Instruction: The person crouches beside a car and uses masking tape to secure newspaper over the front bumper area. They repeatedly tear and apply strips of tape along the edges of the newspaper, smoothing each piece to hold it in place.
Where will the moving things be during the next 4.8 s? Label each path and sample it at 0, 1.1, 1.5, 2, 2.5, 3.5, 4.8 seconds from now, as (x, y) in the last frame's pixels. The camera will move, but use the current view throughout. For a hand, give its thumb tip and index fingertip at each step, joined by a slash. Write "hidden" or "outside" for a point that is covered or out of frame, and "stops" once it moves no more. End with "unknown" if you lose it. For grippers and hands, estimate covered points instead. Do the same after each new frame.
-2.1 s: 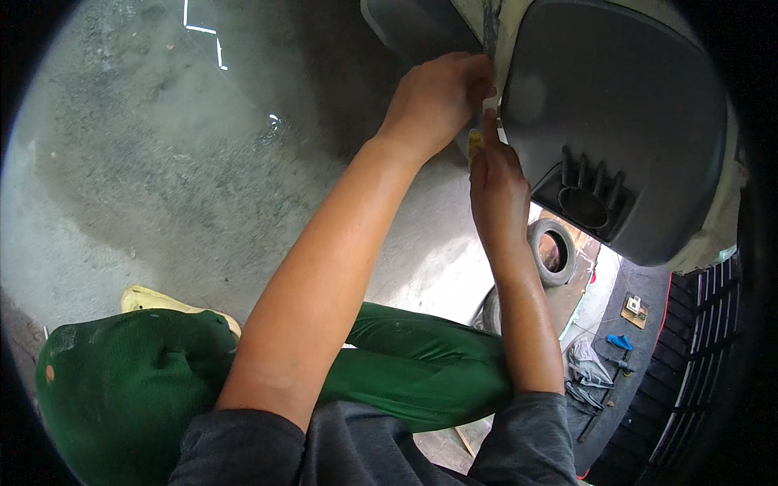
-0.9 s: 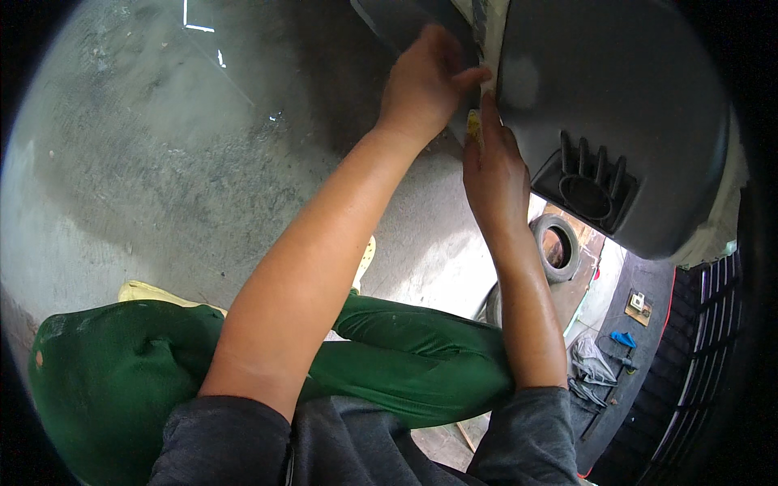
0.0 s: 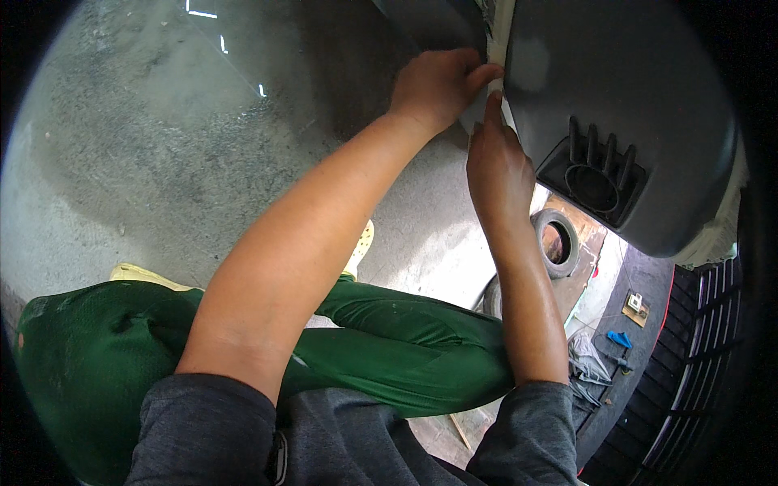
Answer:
roll of masking tape: hidden (404, 215) (417, 205) (483, 188) (502, 179) hidden hidden
left hand: (498, 72)/(473, 75) (511, 104)/(495, 97) (500, 52)/(468, 56) (492, 85)/(483, 86) (493, 101)/(490, 90) (487, 87)/(487, 84) (494, 81)/(485, 74)
right hand: (481, 131)/(498, 97) (428, 180)/(420, 163) (424, 185)/(418, 171) (490, 198)/(488, 172) (505, 191)/(510, 168) (498, 144)/(498, 107) (497, 136)/(502, 94)

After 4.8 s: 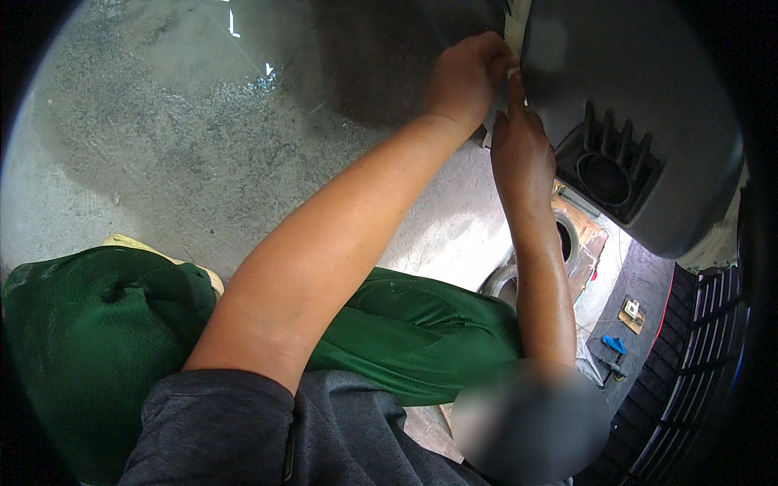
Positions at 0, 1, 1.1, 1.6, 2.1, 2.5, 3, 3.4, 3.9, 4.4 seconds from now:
left hand: (508, 63)/(498, 56) (516, 72)/(497, 82) (516, 73)/(500, 84) (518, 74)/(504, 76) (522, 87)/(509, 84) (524, 89)/(511, 91) (525, 90)/(511, 95) (528, 105)/(512, 107) stops
right hand: (508, 119)/(515, 77) (512, 150)/(521, 114) (514, 146)/(525, 112) (511, 137)/(526, 107) (514, 145)/(525, 110) (517, 145)/(529, 111) (518, 147)/(528, 112) (518, 147)/(527, 109) (515, 175)/(525, 148) (525, 171)/(532, 139)

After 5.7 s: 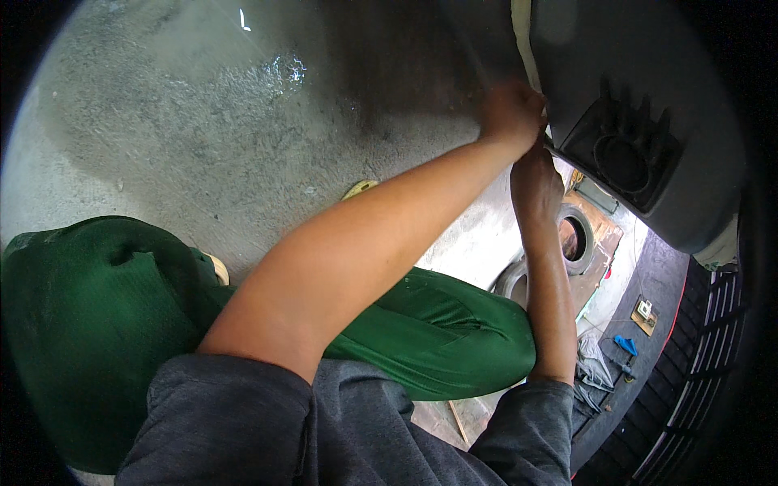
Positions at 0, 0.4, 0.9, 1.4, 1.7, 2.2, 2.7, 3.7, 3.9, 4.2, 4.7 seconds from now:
roll of masking tape: hidden hidden hidden hidden hidden hidden hidden hidden (517, 158) (523, 168) (547, 171)
left hand: (538, 100)/(537, 107) (545, 95)/(529, 60) (538, 77)/(509, 35) (523, 68)/(527, 59) (525, 74)/(532, 62) (528, 111)/(525, 110) (506, 133)/(519, 111) (500, 130)/(497, 126) (499, 115)/(496, 110) (471, 120)/(489, 108) (454, 79)/(513, 83)
right hand: (525, 154)/(541, 133) (514, 162)/(525, 151) (512, 157)/(525, 145) (521, 152)/(541, 127) (522, 152)/(546, 121) (526, 150)/(543, 118) (518, 154)/(533, 121) (508, 184)/(518, 155) (513, 168)/(519, 142) (503, 166)/(508, 165) (534, 149)/(552, 145)

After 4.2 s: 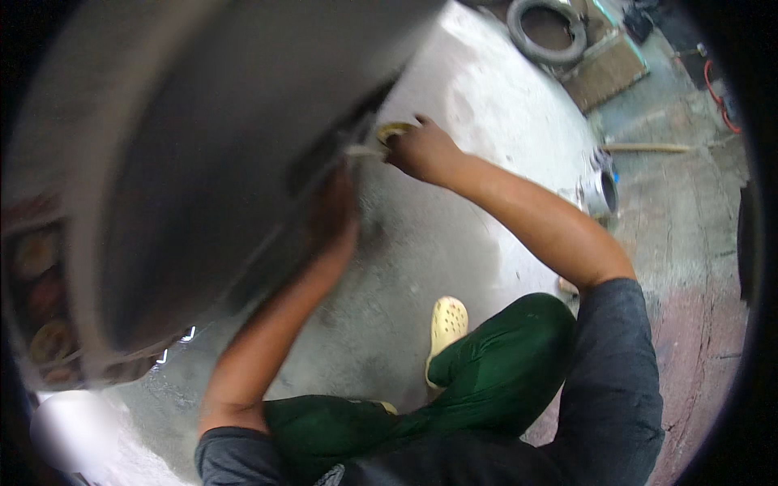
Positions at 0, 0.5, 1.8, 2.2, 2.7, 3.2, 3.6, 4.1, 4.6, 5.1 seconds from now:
roll of masking tape: (395, 136) (394, 117) hidden hidden hidden hidden hidden hidden hidden (379, 176)
left hand: (356, 189)/(343, 164) (325, 218)/(317, 171) (329, 212)/(328, 165) (313, 220)/(314, 170) (320, 215)/(319, 165) (334, 210)/(328, 162) (344, 198)/(341, 152) (352, 184)/(353, 137) (340, 184)/(351, 141) (343, 188)/(347, 144)
right hand: (394, 164)/(394, 150) (374, 148)/(366, 126) (356, 127)/(347, 124) (371, 142)/(365, 141) (367, 131)/(359, 128) (362, 129)/(354, 125) (364, 130)/(357, 124) (371, 135)/(365, 130) (373, 141)/(369, 140) (376, 142)/(383, 126)

